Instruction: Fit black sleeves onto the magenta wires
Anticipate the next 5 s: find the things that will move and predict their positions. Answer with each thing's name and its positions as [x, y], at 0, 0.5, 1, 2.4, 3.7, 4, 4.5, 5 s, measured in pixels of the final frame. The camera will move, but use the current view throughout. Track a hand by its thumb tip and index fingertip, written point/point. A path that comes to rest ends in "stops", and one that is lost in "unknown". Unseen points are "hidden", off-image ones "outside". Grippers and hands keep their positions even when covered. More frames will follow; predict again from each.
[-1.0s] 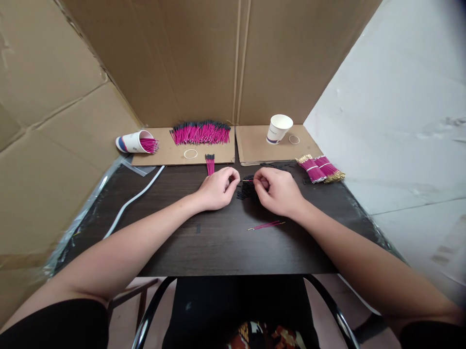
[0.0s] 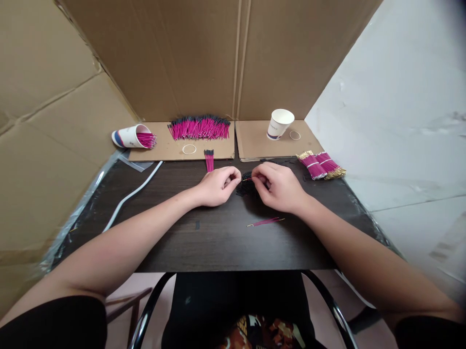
magenta wire: [249, 178] [249, 178] [249, 177] [249, 177] [248, 173] [245, 171] [228, 167] [201, 164]
small black sleeve: [241, 179] [241, 179] [244, 177] [244, 178] [243, 168] [241, 163] [222, 151] [201, 152]
left hand: [239, 182]/[236, 185] [242, 181]/[239, 183] [245, 177]/[245, 178] [248, 181]/[245, 179] [249, 179]/[246, 176] [249, 176]/[246, 176] [231, 159]/[228, 164] [202, 160]/[201, 165]
right hand: [256, 180]/[255, 183] [257, 179]/[256, 182] [256, 179]/[254, 182] [256, 178]/[255, 181] [250, 173]/[252, 178] [245, 178]/[246, 183] [245, 180]/[244, 183] [247, 184]/[245, 186]

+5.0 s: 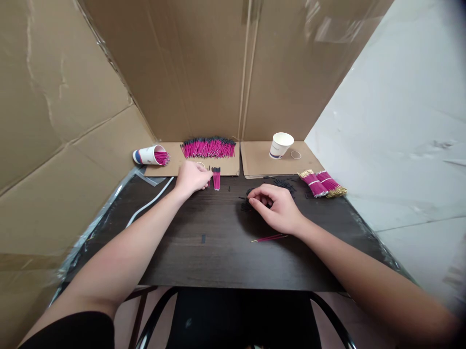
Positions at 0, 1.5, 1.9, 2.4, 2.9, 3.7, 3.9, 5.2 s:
magenta wire: [269, 238] [258, 237] [257, 237] [254, 235] [254, 235] [256, 190] [256, 191] [253, 194]
left hand: [210, 176]/[209, 181] [234, 193]/[234, 194] [246, 194]/[246, 197] [246, 195]/[250, 192] [247, 195]/[247, 193] [247, 193]/[247, 192] [248, 194]/[247, 192] [250, 197]/[251, 196]
right hand: [252, 199]/[250, 202] [260, 236]/[263, 240] [258, 235]/[263, 239] [252, 233]/[260, 236] [255, 234]/[257, 237] [260, 191]/[257, 194] stops

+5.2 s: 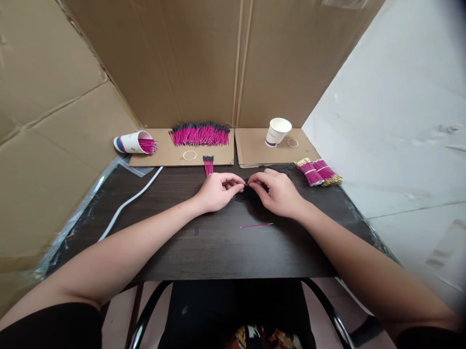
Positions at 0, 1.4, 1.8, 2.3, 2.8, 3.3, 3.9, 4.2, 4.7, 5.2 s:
magenta wire: [248, 184] [247, 178] [242, 178] [203, 163] [201, 168] [204, 170] hidden hidden hidden hidden
magenta wire: [257, 225] [257, 225] [257, 225] [257, 225] [257, 225] [257, 225] [253, 226] [247, 222] [249, 183] [249, 179]
small black sleeve: [243, 184] [239, 174] [238, 172] [202, 149] [200, 157] [203, 158] hidden hidden hidden hidden
left hand: [244, 187]/[246, 186] [247, 184]/[244, 179] [247, 183]/[244, 182] [205, 158]/[203, 158] [201, 165]/[201, 166] [203, 167]/[203, 167] [217, 170]/[216, 172] [236, 187]/[238, 186] [235, 185]/[236, 186] [241, 181]/[243, 179]
right hand: [252, 184]/[249, 187] [253, 179]/[252, 183] [247, 184]/[245, 187] [248, 192]/[246, 193] [247, 194]/[245, 196] [250, 211]/[256, 212] [257, 222]/[259, 228] [251, 222]/[254, 226] [252, 186]/[247, 183] [256, 181]/[253, 183]

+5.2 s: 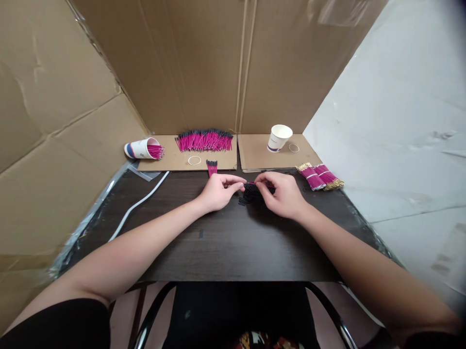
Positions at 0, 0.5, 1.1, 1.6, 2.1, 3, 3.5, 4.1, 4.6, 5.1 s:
right hand: [259, 185]/[256, 187] [258, 186]/[255, 189] [257, 183]/[249, 179] [256, 183]/[254, 184] [259, 180]/[259, 181] [259, 177]/[260, 179] [257, 182]/[258, 179] [258, 180]/[258, 182] stops

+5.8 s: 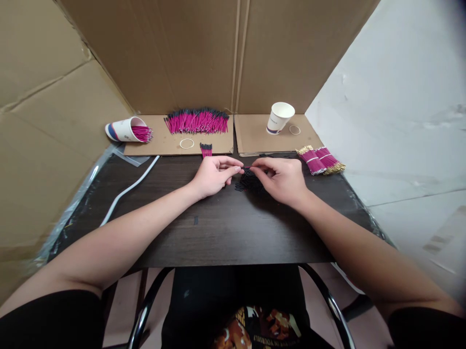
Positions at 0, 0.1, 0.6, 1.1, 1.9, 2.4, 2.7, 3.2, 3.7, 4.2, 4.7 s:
magenta wire: [248, 169] [248, 168] [247, 166] [242, 165] [200, 153] [200, 157] hidden hidden hidden hidden hidden
small black sleeve: [242, 168] [242, 168] [238, 167] [235, 161] [197, 140] [199, 146] hidden hidden hidden hidden hidden
small bunch of sleeved magenta wires: [206, 151] [206, 151] [206, 151] [206, 151] [206, 151] [206, 151] [206, 153] [204, 151] [203, 144] [196, 109] [198, 113]
left hand: [243, 169]/[243, 167] [243, 169]/[243, 167] [239, 168]/[240, 166] [247, 169]/[246, 170] [201, 150]/[201, 151] [199, 153]/[198, 156] [211, 153]/[198, 164] [204, 158]/[199, 161] [203, 151]/[201, 159] [197, 115]/[194, 117] [199, 119]/[195, 122]
right hand: [252, 168]/[251, 171] [252, 168]/[251, 171] [255, 167]/[254, 170] [247, 171]/[249, 175] [247, 178]/[248, 183] [246, 181]/[247, 186] [246, 181]/[246, 187] [245, 184]/[246, 189] [245, 185]/[245, 190] [245, 182]/[246, 187] [247, 180]/[247, 185]

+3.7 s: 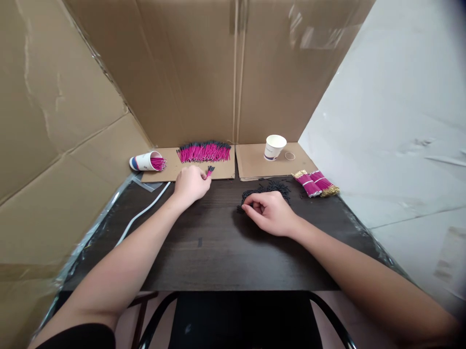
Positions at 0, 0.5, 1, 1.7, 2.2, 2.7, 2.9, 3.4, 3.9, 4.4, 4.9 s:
small bunch of sleeved magenta wires: [209, 174] [204, 147] [205, 149] hidden hidden hidden hidden hidden hidden hidden hidden
banded bundle of magenta wires: [307, 184] [307, 184] [307, 184] [307, 180] [304, 179] [258, 187] [244, 201] [232, 198] [233, 198] [234, 200] [233, 202]
left hand: [209, 177]/[208, 184] [205, 148]/[202, 149] [207, 151]/[203, 152] [240, 191]/[236, 191] [238, 189]/[236, 190] [251, 189]/[250, 189] [250, 187]/[254, 196] [246, 180]/[240, 190] [248, 181]/[240, 192] [252, 183]/[243, 193] [255, 186]/[241, 195]
right hand: [246, 207]/[247, 212] [246, 205]/[247, 210] [247, 203]/[249, 207] [300, 182]/[310, 175] [295, 183]/[306, 181] [255, 183]/[255, 184] [241, 200]/[241, 202] [243, 203]/[237, 199] [243, 203]/[240, 204] [242, 202]/[240, 202] [245, 211]/[241, 214]

